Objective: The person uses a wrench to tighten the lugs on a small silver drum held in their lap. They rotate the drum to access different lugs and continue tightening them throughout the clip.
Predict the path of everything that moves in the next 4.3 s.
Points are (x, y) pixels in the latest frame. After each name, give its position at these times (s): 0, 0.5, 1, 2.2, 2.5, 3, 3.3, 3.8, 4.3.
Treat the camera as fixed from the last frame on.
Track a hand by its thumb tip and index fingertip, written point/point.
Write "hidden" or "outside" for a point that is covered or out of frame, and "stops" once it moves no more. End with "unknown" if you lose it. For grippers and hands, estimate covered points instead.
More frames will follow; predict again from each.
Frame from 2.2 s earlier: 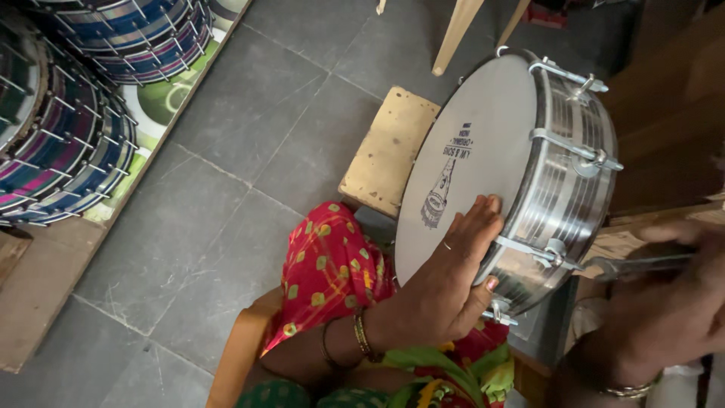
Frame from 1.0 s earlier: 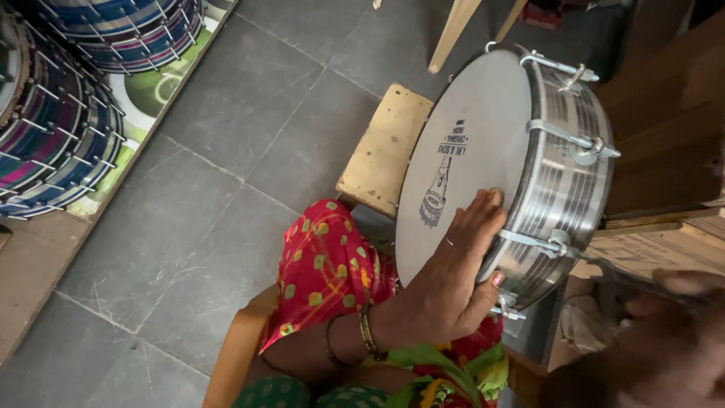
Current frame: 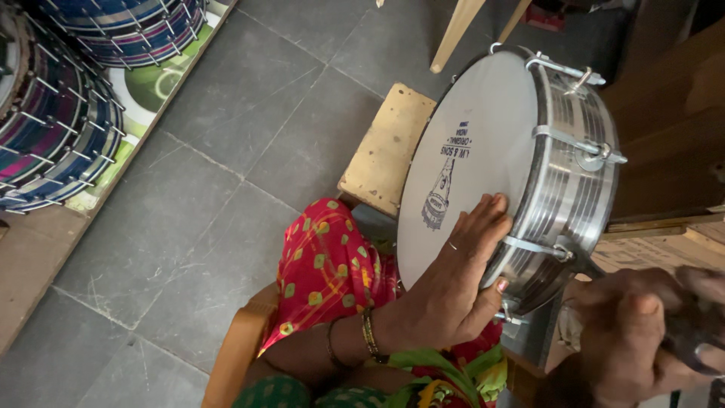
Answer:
small silver drum: (509, 181) (511, 185) (515, 189) (509, 190) (506, 187) (500, 182) (502, 181) (513, 210) (519, 224)
metal wrench: (634, 304) (635, 301) (639, 257) (658, 293) (615, 329) (620, 284) (620, 244) (639, 250) (679, 303)
left hand: (495, 284)/(502, 218) (499, 294)/(512, 227) (497, 292)/(514, 227) (496, 286)/(503, 222) (493, 283)/(496, 220) (486, 287)/(496, 220) (492, 279)/(496, 214) (527, 291)/(516, 201) (552, 248)/(542, 159)
right hand: (656, 285)/(641, 268) (653, 305)/(646, 280) (706, 238)/(647, 258) outside/(652, 301) (643, 319)/(605, 327) (678, 283)/(621, 309) (698, 220)/(637, 263) (659, 215)/(676, 193) outside/(716, 270)

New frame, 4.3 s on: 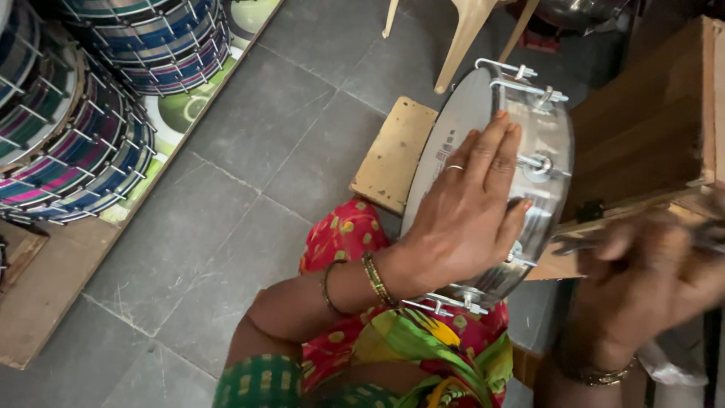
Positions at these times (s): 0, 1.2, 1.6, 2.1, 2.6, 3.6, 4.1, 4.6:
small silver drum: (494, 184) (482, 139) (484, 145) (486, 150) (490, 171) (469, 219) (486, 200) (492, 166)
metal wrench: (634, 239) (596, 145) (591, 130) (600, 162) (608, 180) hidden hidden hidden
left hand: (525, 204)/(508, 123) (491, 182)/(495, 105) (487, 183)/(493, 108) (497, 202)/(497, 127) (483, 232)/(478, 165) (439, 278)/(428, 211) (443, 280)/(440, 218) (450, 224)/(447, 159)
right hand: (673, 225)/(664, 208) (650, 125)/(608, 155) (628, 81)/(607, 92) (642, 151)/(595, 172) (681, 153)/(649, 165) (485, 198)/(502, 188) (481, 186)/(487, 177) (479, 181)/(477, 174)

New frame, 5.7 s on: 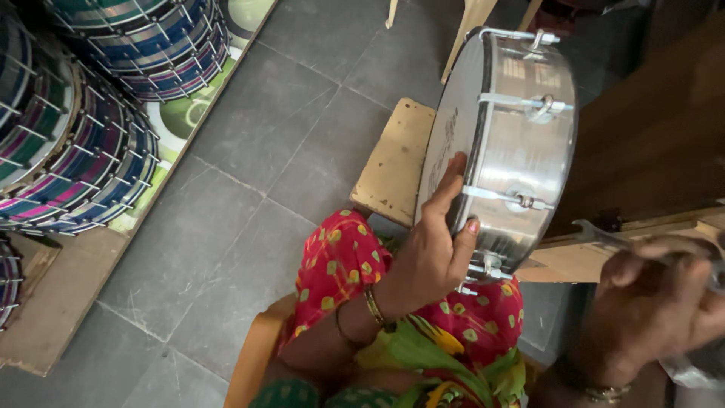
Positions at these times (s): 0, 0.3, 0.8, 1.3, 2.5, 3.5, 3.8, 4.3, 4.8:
metal wrench: (646, 252) (627, 267) (613, 224) (630, 263) (599, 235) (569, 170) (622, 222) (597, 182) (562, 253)
left hand: (472, 226)/(456, 176) (474, 234)/(460, 187) (473, 234)/(460, 192) (465, 228)/(448, 182) (471, 231)/(455, 187) (471, 234)/(459, 189) (470, 228)/(454, 184) stops
right hand: (695, 267)/(685, 254) (650, 288)/(673, 281) (644, 211)/(663, 190) (649, 279)/(626, 254) (593, 216)/(615, 200) (587, 138)/(585, 115) (625, 228)/(621, 203) (596, 160)/(611, 133) (598, 273)/(565, 261)

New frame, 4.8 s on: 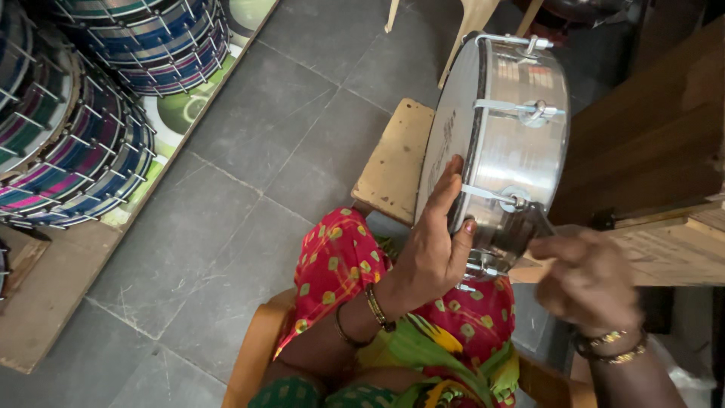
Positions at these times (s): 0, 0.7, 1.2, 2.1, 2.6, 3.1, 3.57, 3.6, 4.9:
metal wrench: (561, 249) (633, 222) (617, 222) (617, 217) (618, 264) (602, 186) (570, 260) (566, 260) (587, 173)
left hand: (470, 223)/(455, 175) (477, 230)/(469, 189) (479, 230)/(471, 190) (479, 232)/(472, 191) (477, 228)/(468, 185) stops
right hand: (595, 269)/(563, 257) (657, 210)/(651, 195) (616, 204)/(634, 183) (602, 198)/(621, 174) (599, 251)/(639, 241) (614, 157)/(631, 125) (570, 265)/(606, 247) (566, 269)/(599, 254) (605, 145)/(621, 115)

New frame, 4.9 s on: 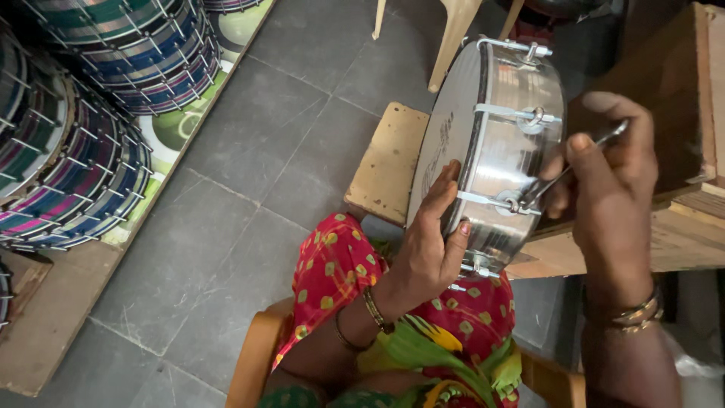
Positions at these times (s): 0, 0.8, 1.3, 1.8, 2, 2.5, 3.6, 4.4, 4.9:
metal wrench: (572, 165) (571, 171) (549, 249) (608, 176) (589, 253) (562, 171) (586, 171) (562, 167) (572, 238)
right hand: (587, 138)/(601, 108) (580, 145)/(592, 115) (551, 248)/(556, 247) (608, 153)/(634, 120) (589, 237)/(627, 219) (572, 138)/(589, 98) (589, 141)/(607, 114) (574, 133)/(584, 104) (556, 231)/(591, 223)

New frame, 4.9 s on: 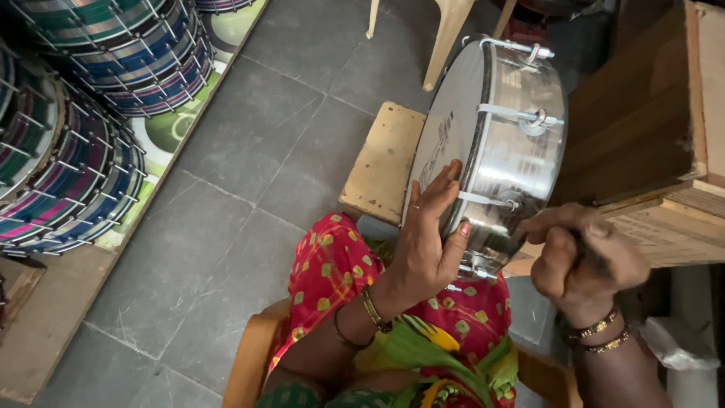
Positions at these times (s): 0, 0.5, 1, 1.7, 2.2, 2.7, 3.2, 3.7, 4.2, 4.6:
metal wrench: (572, 236) (587, 226) (597, 228) (601, 207) (598, 172) (595, 176) (613, 231) (604, 222) (601, 162) (598, 257)
left hand: (465, 226)/(456, 188) (464, 227)/(453, 187) (464, 225)/(454, 186) (467, 223)/(458, 172) (470, 221)/(461, 169) (467, 223)/(463, 172) (468, 222)/(460, 169) (470, 223)/(462, 171) (474, 227)/(467, 175) (475, 228)/(468, 175)
right hand: (557, 229)/(592, 221) (591, 223)/(638, 208) (607, 222)/(650, 221) (613, 204)/(658, 181) (600, 145)/(626, 115) (602, 144)/(623, 126) (617, 219)/(628, 198) (607, 227)/(639, 208) (611, 138)/(610, 121) (619, 237)/(628, 220)

